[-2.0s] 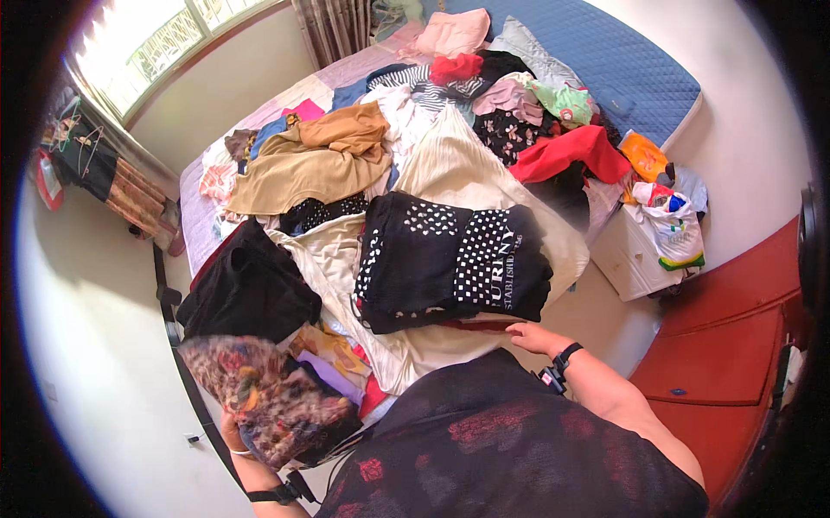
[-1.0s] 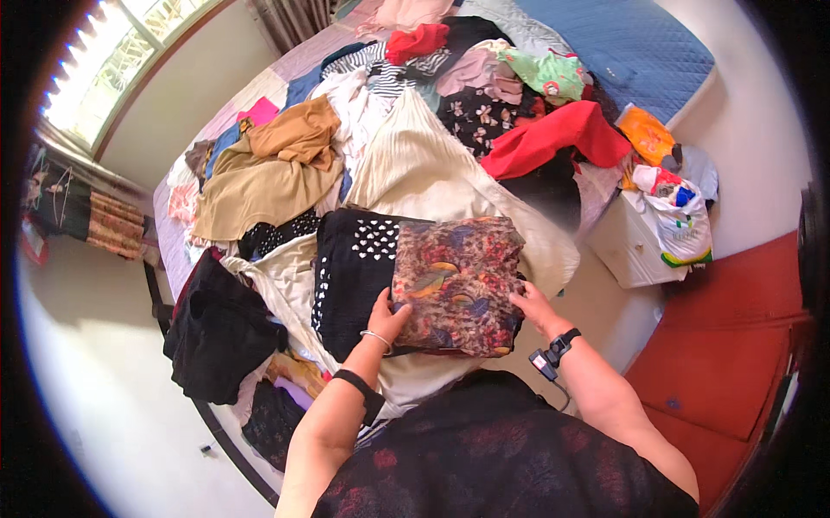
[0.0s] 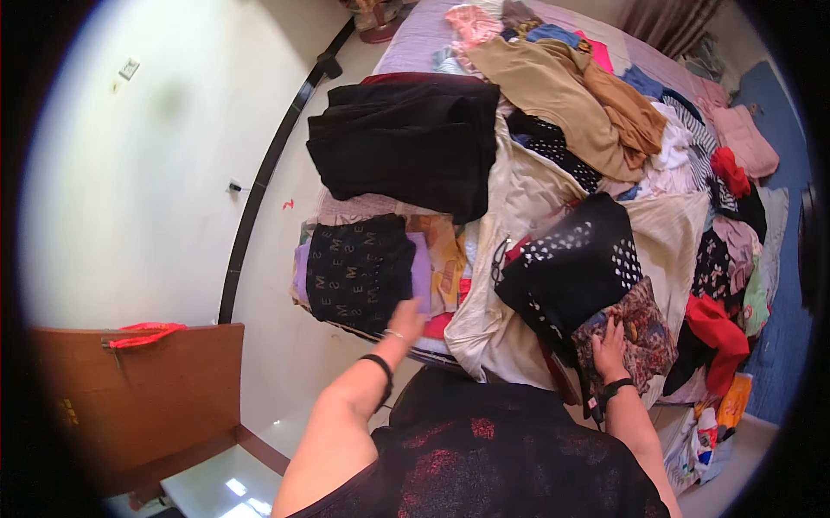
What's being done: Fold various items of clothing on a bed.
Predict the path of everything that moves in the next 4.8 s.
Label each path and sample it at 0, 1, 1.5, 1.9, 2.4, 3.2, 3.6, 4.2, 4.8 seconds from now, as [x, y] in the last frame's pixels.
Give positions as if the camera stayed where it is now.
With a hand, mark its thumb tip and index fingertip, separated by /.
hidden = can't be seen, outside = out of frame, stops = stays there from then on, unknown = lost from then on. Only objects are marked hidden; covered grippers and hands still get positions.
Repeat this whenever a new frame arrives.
black garment with letter print: [359, 272] [364, 272] [434, 224] [606, 190] [586, 257] [588, 270] stops
lilac garment: [419, 269] [419, 269] [419, 269] [419, 269] [419, 269] [419, 269] [419, 269] [363, 275] [364, 274]
left hand: [423, 316]/[423, 301] [324, 278]/[322, 261] [406, 186]/[421, 164] [615, 254]/[625, 237] [557, 324]/[589, 291] [559, 354]/[586, 337] [471, 343]/[475, 327] [373, 295]/[374, 301] [374, 285]/[375, 285]
right hand: [594, 338]/[614, 317] [589, 342]/[610, 324] [586, 339]/[604, 322] [601, 339]/[617, 320] [639, 289]/[649, 281] [655, 291]/[671, 280] [586, 308]/[600, 285] stops

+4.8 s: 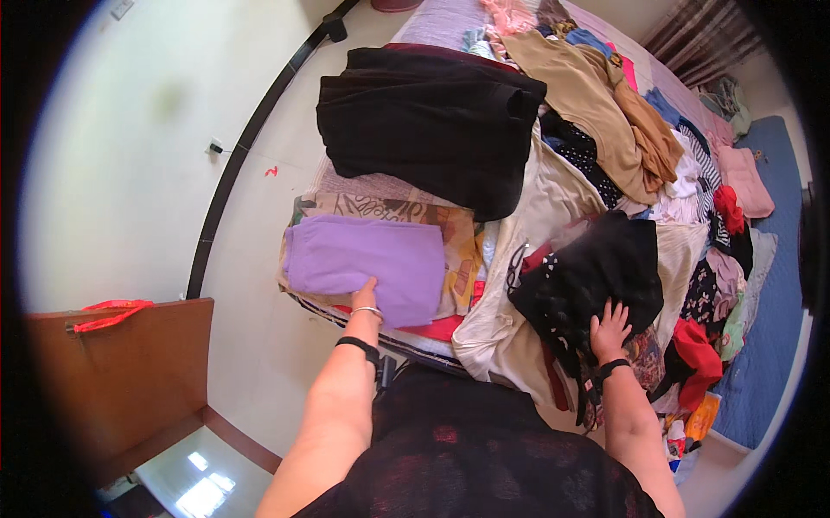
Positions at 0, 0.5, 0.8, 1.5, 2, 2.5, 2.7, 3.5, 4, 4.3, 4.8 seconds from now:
lilac garment: [367, 265] [421, 184] [516, 225] [562, 175] stops
beige cartoon-print shirt: [409, 215] [409, 215] [409, 215] [409, 215] [409, 215] [382, 245] [361, 237] [609, 483] [688, 392] [748, 340] [632, 331]
left hand: [376, 277]/[375, 277] [384, 190]/[394, 179] [520, 217]/[526, 214] [483, 289]/[471, 263] [486, 272]/[456, 242] [428, 250]/[427, 236] [384, 238]/[390, 218] unknown
right hand: [596, 319]/[612, 300] [595, 320]/[612, 300] [595, 320]/[612, 300] [597, 319]/[612, 299] [596, 320]/[612, 299] [595, 319]/[612, 299] [595, 318]/[613, 298] [630, 337]/[677, 275] [683, 420]/[687, 408] [722, 445]/[727, 440] [610, 413]/[617, 404]

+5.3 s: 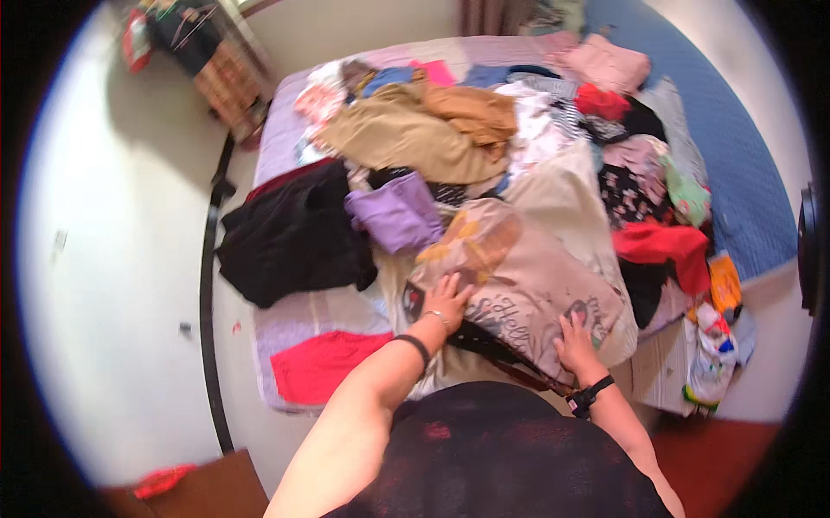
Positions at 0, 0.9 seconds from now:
beige cartoon-print shirt: [521, 285] [507, 275]
left hand: [463, 306]/[470, 286] [394, 378]/[396, 365]
right hand: [552, 350]/[558, 323] [519, 343]/[519, 308]

